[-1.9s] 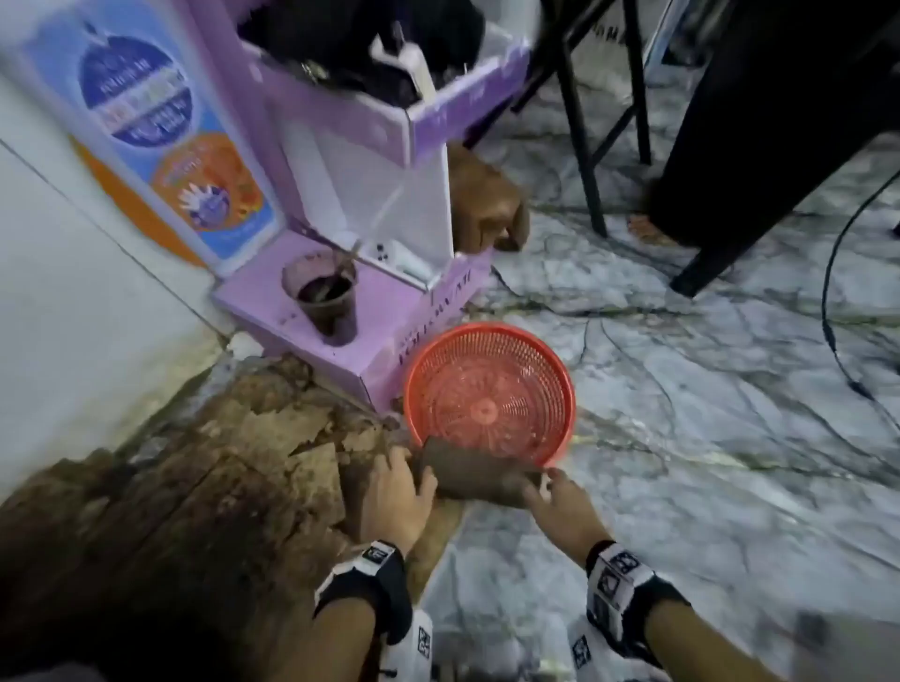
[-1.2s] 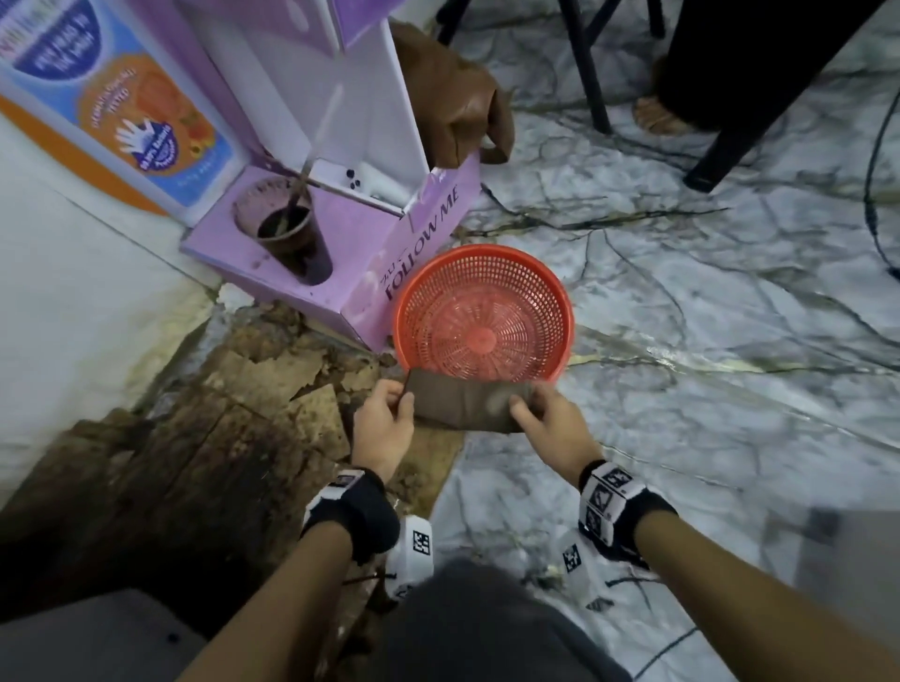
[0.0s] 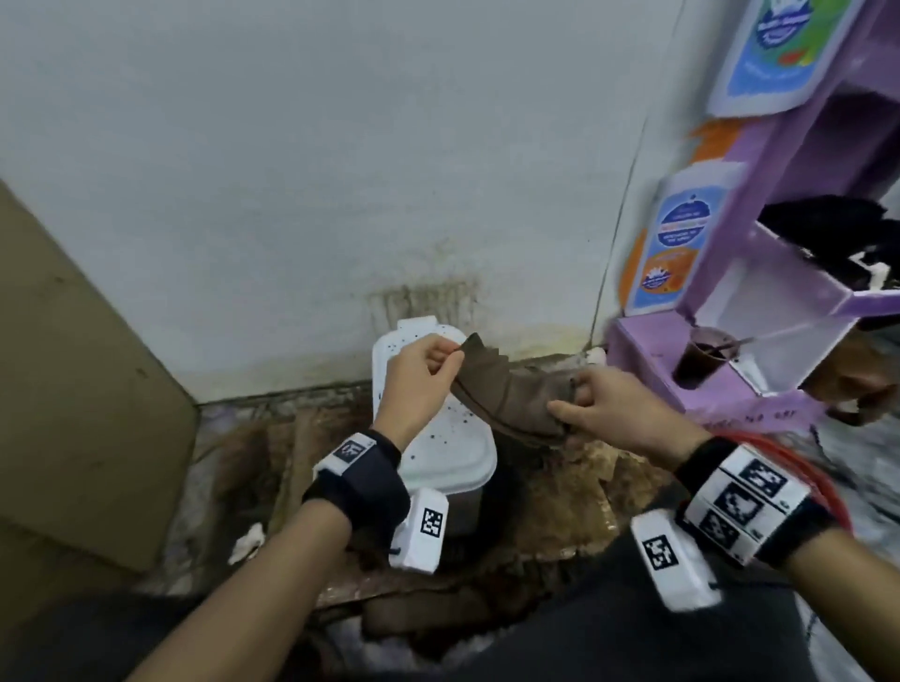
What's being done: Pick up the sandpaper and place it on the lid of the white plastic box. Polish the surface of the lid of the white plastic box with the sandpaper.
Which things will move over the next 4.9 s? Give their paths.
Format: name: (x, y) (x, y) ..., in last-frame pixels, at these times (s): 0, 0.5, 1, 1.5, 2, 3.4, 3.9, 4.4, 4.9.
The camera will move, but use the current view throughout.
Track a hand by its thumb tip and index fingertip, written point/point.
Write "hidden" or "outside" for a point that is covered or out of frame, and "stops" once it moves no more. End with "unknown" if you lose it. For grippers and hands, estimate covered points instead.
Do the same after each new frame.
folded dark brown sandpaper: (515, 397) (463, 421) (456, 414) (457, 416) (453, 406) (458, 404) (463, 435) (458, 400) (456, 400)
left hand: (458, 352)/(460, 356) (444, 360)/(446, 363) (408, 405)/(375, 365) (438, 486)/(373, 404) (435, 471)/(372, 401) stops
right hand: (552, 408)/(569, 411) (482, 456)/(505, 472) (440, 427)/(445, 386) (444, 422)/(449, 382) (439, 408)/(447, 370) (444, 408)/(449, 368) (452, 450)/(456, 402) (444, 406)/(450, 366) (442, 406)/(444, 365)

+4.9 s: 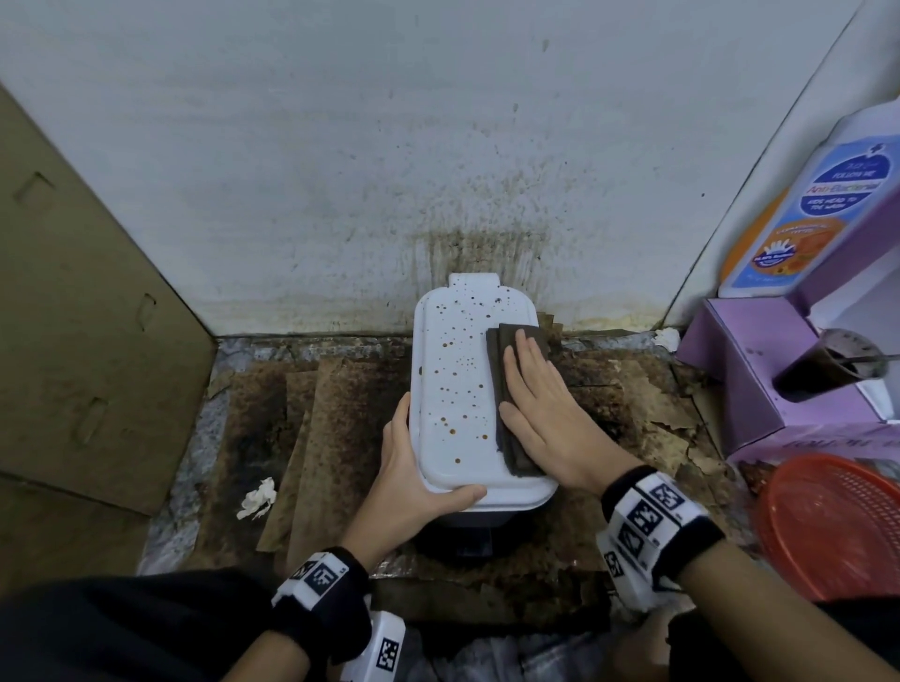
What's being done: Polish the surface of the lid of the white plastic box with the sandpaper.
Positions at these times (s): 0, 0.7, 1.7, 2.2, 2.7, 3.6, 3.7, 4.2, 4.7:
folded dark brown sandpaper: (522, 398) (524, 385) (530, 433) (520, 383) (524, 372) (518, 346) (522, 373) (523, 389) (519, 347)
right hand: (503, 404)/(510, 348) (507, 394)/(514, 340) (513, 447)/(522, 385) (506, 386)/(511, 337) (504, 380)/(512, 331) (496, 356)/(507, 310) (498, 384)/(511, 333) (507, 395)/(512, 343) (503, 354)/(509, 310)

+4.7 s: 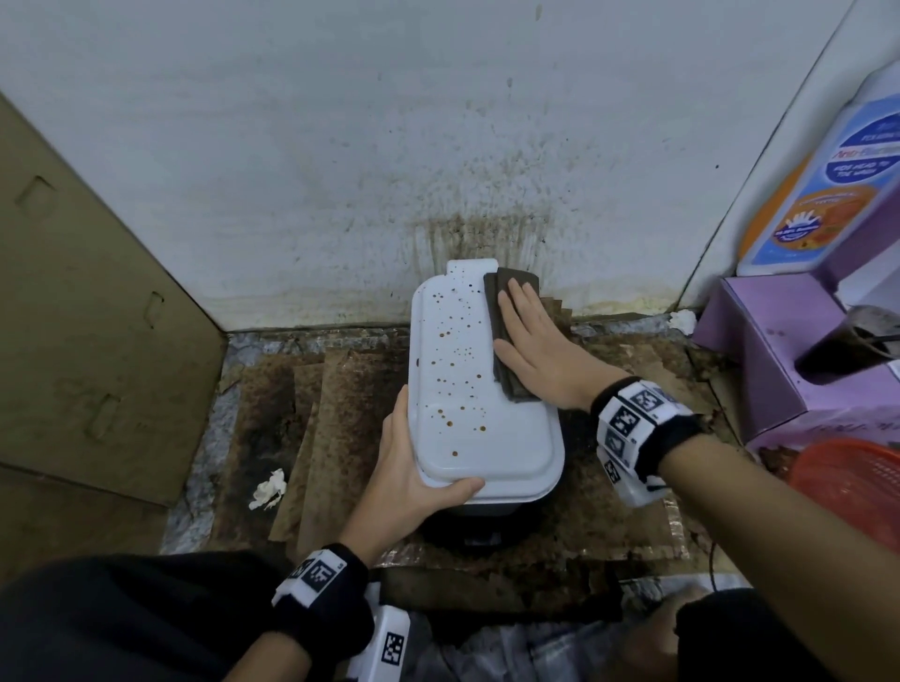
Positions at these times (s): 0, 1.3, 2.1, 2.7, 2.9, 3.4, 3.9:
folded dark brown sandpaper: (516, 335) (523, 410) (441, 406) (442, 408) (442, 407) (441, 411) (441, 423)
left hand: (483, 480)/(420, 377) (482, 484)/(411, 375) (468, 500)/(398, 381) (467, 417)/(442, 360) (486, 415)/(452, 363) (477, 414)/(433, 357) (481, 432)/(425, 366)
right hand: (499, 342)/(506, 296) (503, 416)/(510, 358) (409, 415)/(426, 366) (518, 379)/(525, 338) (513, 390)/(520, 344) (508, 393)/(511, 352) (511, 393)/(512, 352)

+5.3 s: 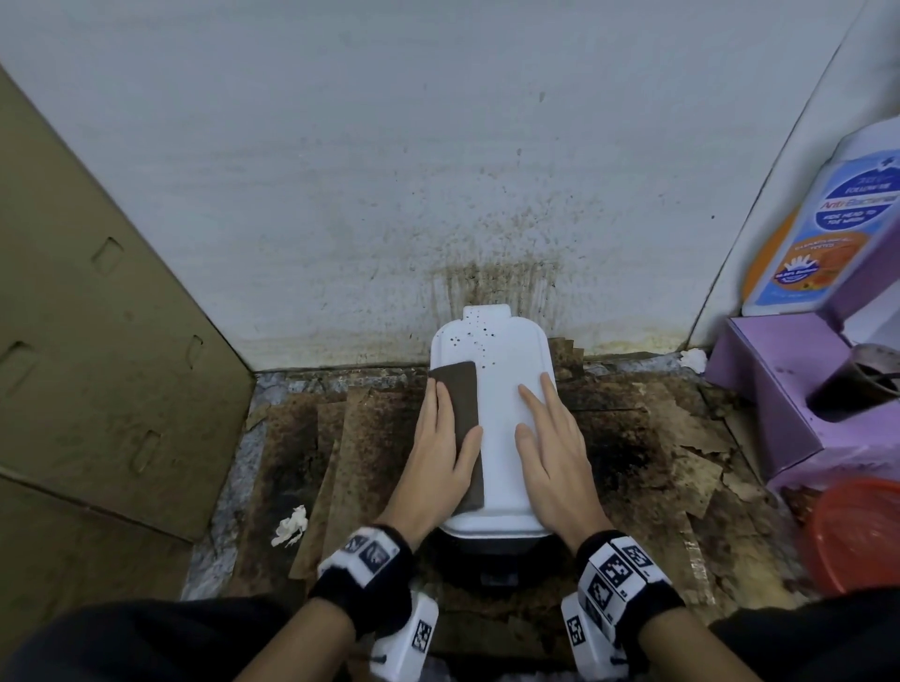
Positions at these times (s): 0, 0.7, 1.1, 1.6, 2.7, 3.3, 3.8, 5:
folded dark brown sandpaper: (456, 433) (454, 395) (455, 360) (455, 427) (468, 365) (465, 366) (459, 350) (455, 413)
left hand: (477, 428)/(437, 381) (474, 386)/(447, 346) (469, 354)/(448, 321) (479, 424)/(447, 372) (495, 361)/(483, 318) (485, 358)/(480, 319) (482, 341)/(462, 307) (481, 403)/(464, 358)
right hand: (523, 428)/(520, 388) (518, 427)/(522, 383) (518, 428)/(519, 386) (521, 429)/(520, 386) (518, 426)/(518, 383) (519, 423)/(518, 381) (518, 423)/(545, 372) (526, 423)/(544, 376)

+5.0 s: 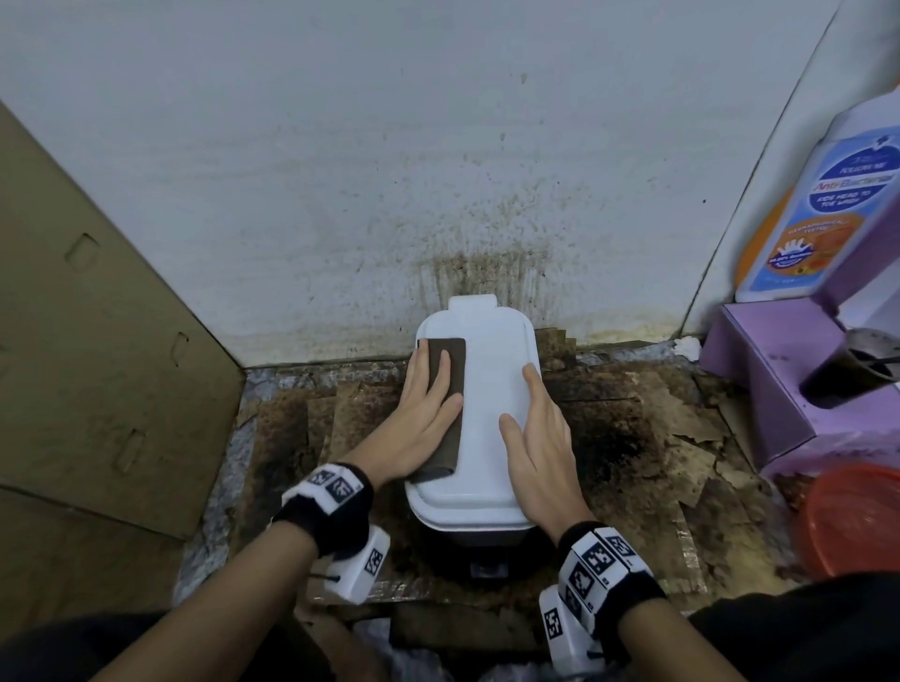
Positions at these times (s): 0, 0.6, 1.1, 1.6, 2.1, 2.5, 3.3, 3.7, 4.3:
folded dark brown sandpaper: (437, 408) (439, 420) (446, 440) (462, 392) (481, 448) (505, 418) (509, 444) (510, 435) (517, 367)
left hand: (463, 397)/(446, 351) (470, 427)/(457, 370) (488, 464)/(487, 399) (493, 397)/(482, 347) (519, 460)/(506, 404) (540, 414)/(520, 370) (439, 426)/(421, 388) stops
right hand: (508, 417)/(528, 368) (506, 414)/(523, 368) (515, 413)/(528, 366) (520, 409)/(533, 364) (533, 401)/(544, 365) (561, 389)/(546, 366) (477, 454)/(502, 399) (484, 437)/(511, 382) (492, 376)/(517, 323)

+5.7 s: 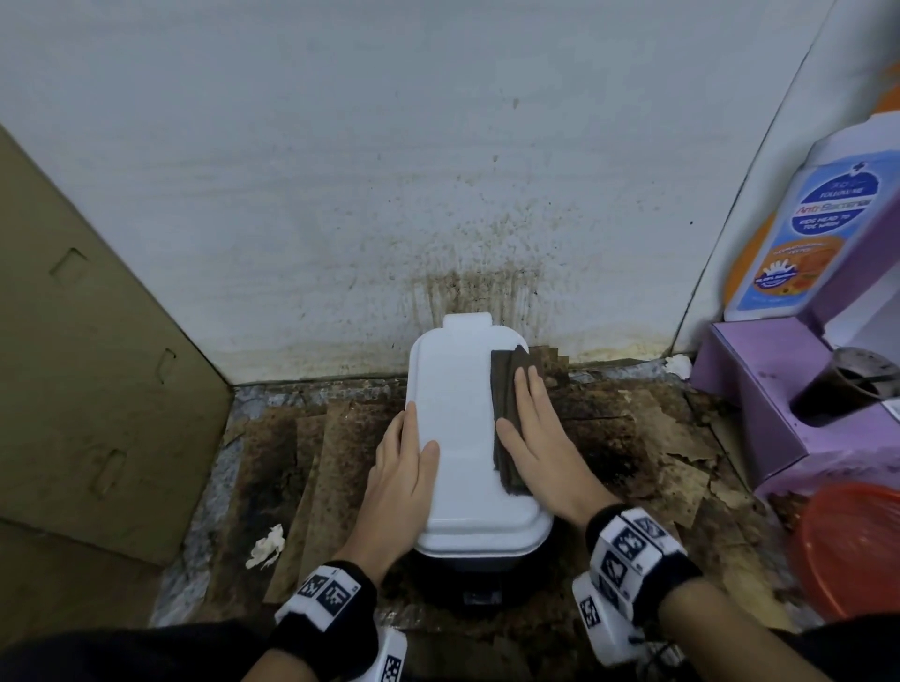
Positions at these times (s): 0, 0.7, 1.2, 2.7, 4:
folded dark brown sandpaper: (517, 419) (517, 415) (521, 475) stops
right hand: (499, 421)/(520, 370) (495, 411)/(519, 363) (505, 484)/(531, 425) (496, 476)/(530, 407) (531, 472)/(539, 432)

